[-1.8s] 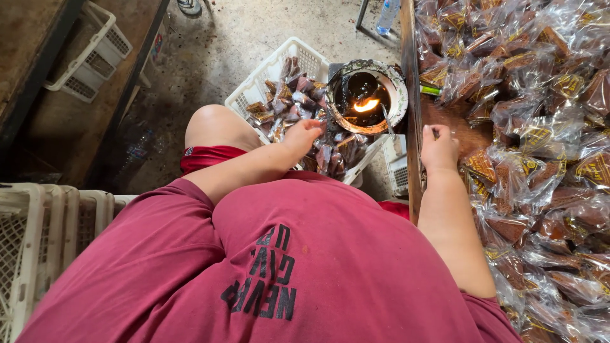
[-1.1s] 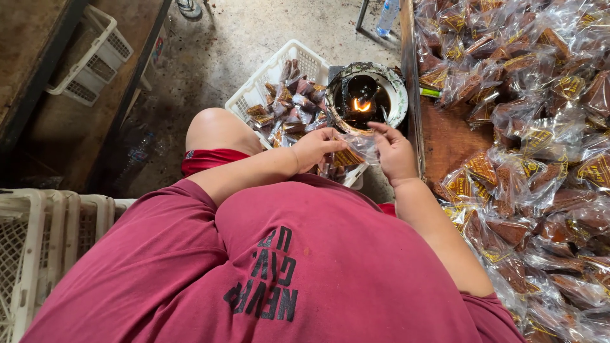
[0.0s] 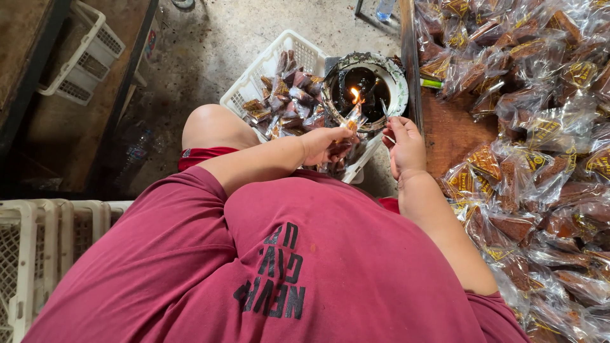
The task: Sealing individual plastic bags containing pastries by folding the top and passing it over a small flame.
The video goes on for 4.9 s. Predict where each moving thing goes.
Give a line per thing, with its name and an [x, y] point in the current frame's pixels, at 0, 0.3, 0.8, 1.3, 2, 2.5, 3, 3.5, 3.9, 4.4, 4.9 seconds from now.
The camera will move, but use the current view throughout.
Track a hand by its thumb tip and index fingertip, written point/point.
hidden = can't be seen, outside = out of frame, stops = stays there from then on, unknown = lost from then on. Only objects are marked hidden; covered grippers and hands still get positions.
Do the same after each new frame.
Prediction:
triangular brown pastry in clear bag: [344, 136] [358, 132] [353, 152] hidden hidden hidden hidden hidden hidden hidden hidden
triangular brown pastry in clear bag: hidden hidden hidden hidden [447, 118] [456, 115] [345, 145] [339, 139] [333, 145] [337, 144] [347, 134]
left hand: [352, 132]/[348, 140] [358, 147]/[359, 147] [348, 144]/[349, 141] [329, 142]/[329, 137] [325, 143]/[329, 143] [331, 145]/[333, 140] [340, 148]/[344, 126] [330, 138]/[329, 116] [333, 135]/[333, 133] [333, 129]/[327, 131] [352, 148]/[347, 151]
right hand: [394, 118]/[392, 120] [366, 129]/[361, 133] [367, 136]/[362, 147] [503, 126]/[538, 122] [453, 141]/[463, 144] [468, 133]/[493, 117] [357, 144]/[372, 115] [355, 134]/[359, 132] [353, 140]/[349, 123] [355, 141]/[357, 141] [399, 117]/[394, 125]

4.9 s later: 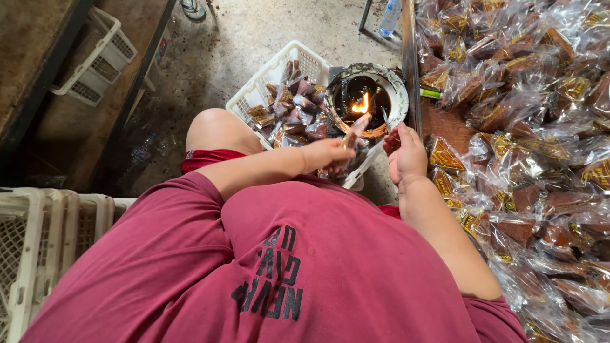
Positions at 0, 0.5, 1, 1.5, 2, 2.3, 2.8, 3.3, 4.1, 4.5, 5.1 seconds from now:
triangular brown pastry in clear bag: [351, 139] [354, 140] [349, 153] hidden hidden hidden hidden hidden hidden hidden hidden
triangular brown pastry in clear bag: [444, 155] [444, 155] [444, 155] [443, 150] [348, 142] [342, 150] [342, 149] [351, 143] [353, 141] [325, 135] hidden
left hand: [356, 153]/[350, 156] [358, 150]/[358, 158] [349, 146]/[346, 136] [317, 131]/[315, 125] [352, 152]/[355, 138] [347, 147]/[347, 144] [339, 137]/[334, 134] [357, 152]/[353, 155] [348, 145]/[342, 123] [331, 127]/[323, 116] [333, 138]/[332, 126]
right hand: [402, 124]/[397, 132] [366, 136]/[362, 140] [355, 145]/[361, 150] [437, 159]/[439, 143] [353, 158]/[373, 118] [351, 151]/[368, 115] [358, 146]/[362, 149] [404, 127]/[399, 128] [368, 138]/[370, 142] [395, 129]/[397, 132] [477, 134]/[502, 118]

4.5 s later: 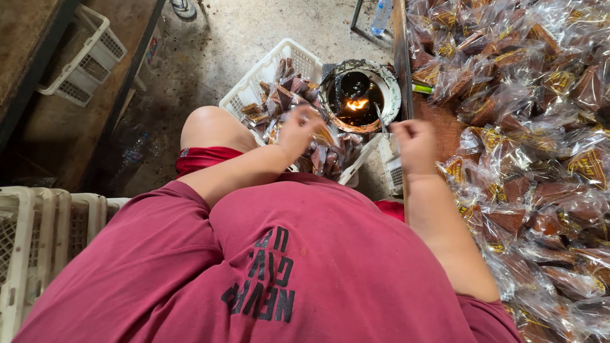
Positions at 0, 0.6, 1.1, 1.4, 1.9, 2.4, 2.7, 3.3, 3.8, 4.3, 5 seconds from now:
triangular brown pastry in clear bag: hidden [489, 116] [333, 149] [333, 155] [336, 149] [342, 137] [339, 139] [347, 148] hidden hidden hidden
triangular brown pastry in clear bag: hidden [449, 128] [449, 128] [449, 128] [449, 128] [449, 128] [449, 128] [449, 128] [445, 125] [344, 132] [339, 158]
left hand: [326, 124]/[317, 113] [328, 135]/[327, 123] [334, 136]/[338, 130] [336, 135]/[336, 138] [332, 132]/[326, 130] [350, 142]/[348, 148] [347, 131]/[350, 144] [348, 151]/[348, 130] [308, 124]/[297, 108] [348, 152]/[347, 123] [338, 146]/[338, 141]
right hand: [389, 125]/[391, 128] [468, 128]/[491, 113] [350, 152]/[361, 123] [351, 147]/[370, 115] [360, 138]/[356, 143] [398, 125]/[394, 128] [384, 127]/[381, 129] [347, 148]/[351, 155] [434, 136]/[459, 119] [354, 141]/[374, 113] [365, 138]/[364, 122]

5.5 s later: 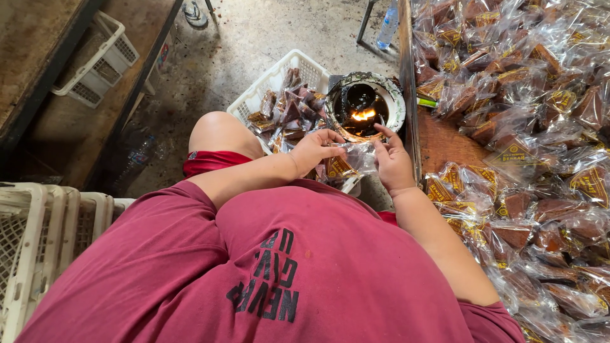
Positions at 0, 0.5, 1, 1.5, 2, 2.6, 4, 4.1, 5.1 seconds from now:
triangular brown pastry in clear bag: [343, 164] [350, 160] [357, 158] [347, 142] [352, 150] hidden hidden hidden hidden
left hand: [345, 153]/[344, 141] [351, 175]/[354, 155] [354, 177]/[356, 164] [352, 144]/[354, 154] [349, 151]/[346, 135] [292, 133]/[290, 134] [307, 155]/[308, 156] [305, 154]/[306, 156] [302, 155]/[300, 152]
right hand: [378, 141]/[376, 125] [363, 149]/[361, 152] [373, 148]/[369, 148] [393, 133]/[388, 132] [359, 153]/[359, 159] [360, 150]/[360, 164] [469, 224]/[493, 218] [467, 210]/[491, 208] [436, 149]/[435, 133]

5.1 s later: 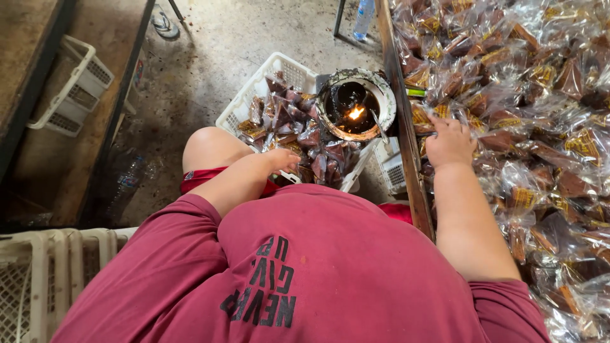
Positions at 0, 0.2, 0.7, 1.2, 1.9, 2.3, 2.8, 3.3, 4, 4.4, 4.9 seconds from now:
triangular brown pastry in clear bag: [425, 119] [433, 123] [462, 121] [342, 149] [347, 158] [341, 147] [344, 140] [363, 149] hidden hidden hidden
left hand: [300, 157]/[297, 154] [299, 155]/[296, 152] [322, 131]/[325, 125] [338, 142]/[333, 132] [339, 148]/[338, 145] [336, 142]/[332, 134] [354, 143]/[352, 151] [360, 166]/[357, 153] [303, 126]/[288, 114] [315, 138]/[314, 127] [324, 141]/[326, 133]
right hand: [432, 135]/[429, 120] [437, 138]/[442, 128] [467, 122]/[473, 109] [358, 151]/[364, 139] [367, 145]/[381, 117] [364, 143]/[366, 152] [398, 126]/[394, 130] [375, 136]/[372, 141] [413, 132]/[429, 119] [412, 137]/[419, 137] [448, 118]/[447, 119]

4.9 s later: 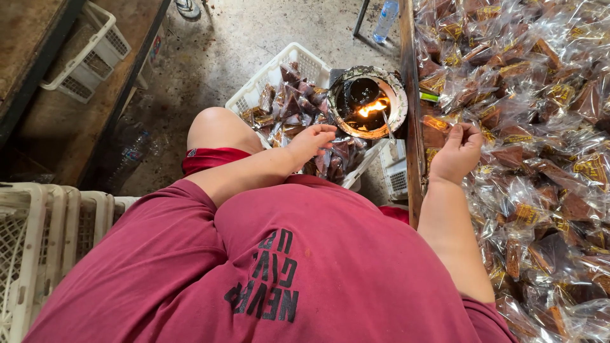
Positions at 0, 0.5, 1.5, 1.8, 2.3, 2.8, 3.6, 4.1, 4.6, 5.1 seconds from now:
triangular brown pastry in clear bag: [438, 125] [342, 147] [351, 154] [359, 152] [361, 135] [351, 158] hidden hidden hidden hidden
left hand: [332, 135]/[335, 128] [343, 144]/[347, 136] [355, 168]/[349, 162] [360, 165]/[356, 152] [360, 141]/[362, 150] [357, 154]/[357, 132] [298, 124]/[297, 116] [306, 137]/[307, 135] [322, 149]/[323, 152] [328, 155]/[328, 160]
right hand: [460, 127]/[458, 127] [367, 149]/[390, 118] [389, 129]/[389, 132] [383, 134]/[386, 135] [379, 134]/[373, 137] [354, 151]/[357, 161] [384, 129]/[380, 143] [433, 161]/[438, 153] [438, 161]/[437, 156] [435, 163]/[435, 157]

